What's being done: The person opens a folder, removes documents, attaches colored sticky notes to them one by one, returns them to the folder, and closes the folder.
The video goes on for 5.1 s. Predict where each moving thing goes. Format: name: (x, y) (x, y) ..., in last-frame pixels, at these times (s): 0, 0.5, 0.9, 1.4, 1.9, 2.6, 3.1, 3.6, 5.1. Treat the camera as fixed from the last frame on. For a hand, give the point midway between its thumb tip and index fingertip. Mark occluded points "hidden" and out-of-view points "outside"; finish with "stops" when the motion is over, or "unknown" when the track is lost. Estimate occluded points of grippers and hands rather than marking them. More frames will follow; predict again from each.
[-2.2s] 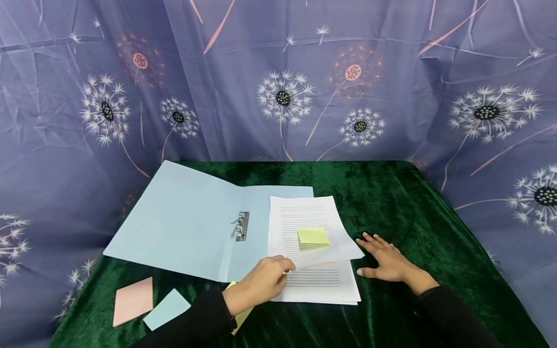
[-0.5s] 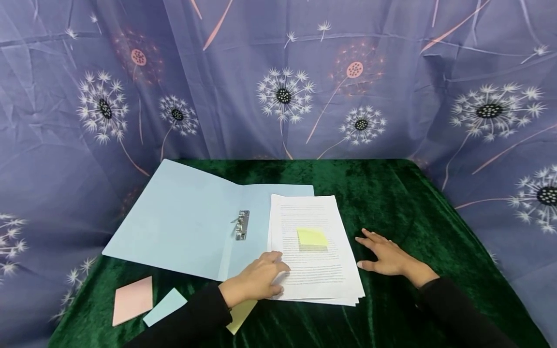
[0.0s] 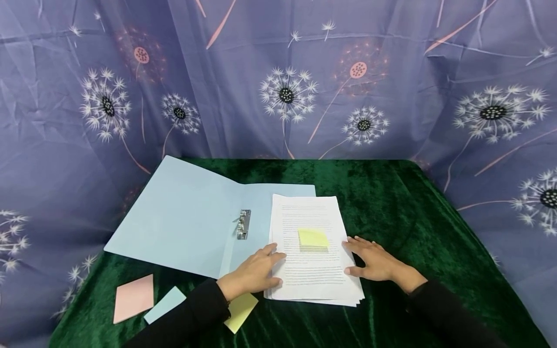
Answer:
stack of printed papers with yellow sticky note: (313, 248) (312, 249) (312, 248) (312, 249) (312, 248) (310, 247) (310, 247) (311, 225) (288, 232)
left hand: (285, 270) (287, 280) (283, 285) (284, 284) (283, 285) (282, 283) (277, 278) (278, 273) (235, 225)
right hand: (347, 258) (347, 246) (350, 240) (347, 242) (344, 242) (341, 243) (341, 243) (341, 224) (319, 230)

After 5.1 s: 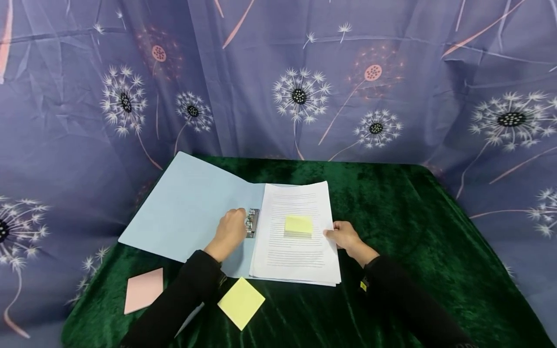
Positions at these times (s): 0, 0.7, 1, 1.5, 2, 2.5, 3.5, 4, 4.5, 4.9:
left hand: (245, 223) (249, 208) (250, 202) (253, 201) (253, 198) (253, 198) (254, 205) (251, 210) (246, 220) (250, 227)
right hand: (328, 231) (328, 231) (327, 230) (325, 230) (321, 228) (324, 230) (331, 261) unknown

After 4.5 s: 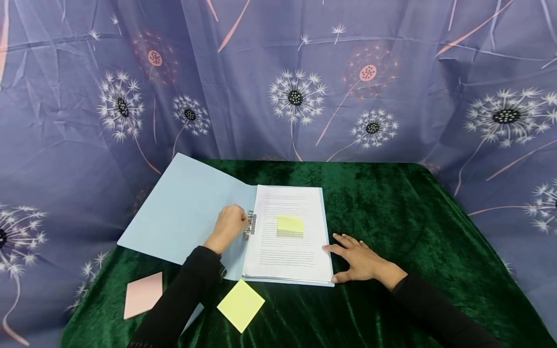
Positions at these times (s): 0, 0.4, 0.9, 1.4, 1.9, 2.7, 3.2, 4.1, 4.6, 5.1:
light blue folder with metal clip: (210, 215) (212, 215) (212, 217) (212, 218) (212, 217) (212, 217) (230, 230) (213, 220) (214, 219) (221, 214)
left hand: (244, 222) (249, 228) (250, 235) (250, 235) (250, 237) (247, 236) (227, 218) (141, 221) (147, 212) (170, 197)

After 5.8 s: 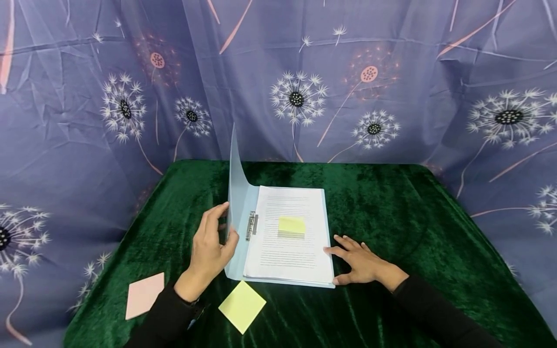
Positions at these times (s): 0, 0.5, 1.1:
light blue folder with metal clip: (240, 210) (271, 206) (286, 224)
left hand: (231, 216) (274, 241) (301, 261)

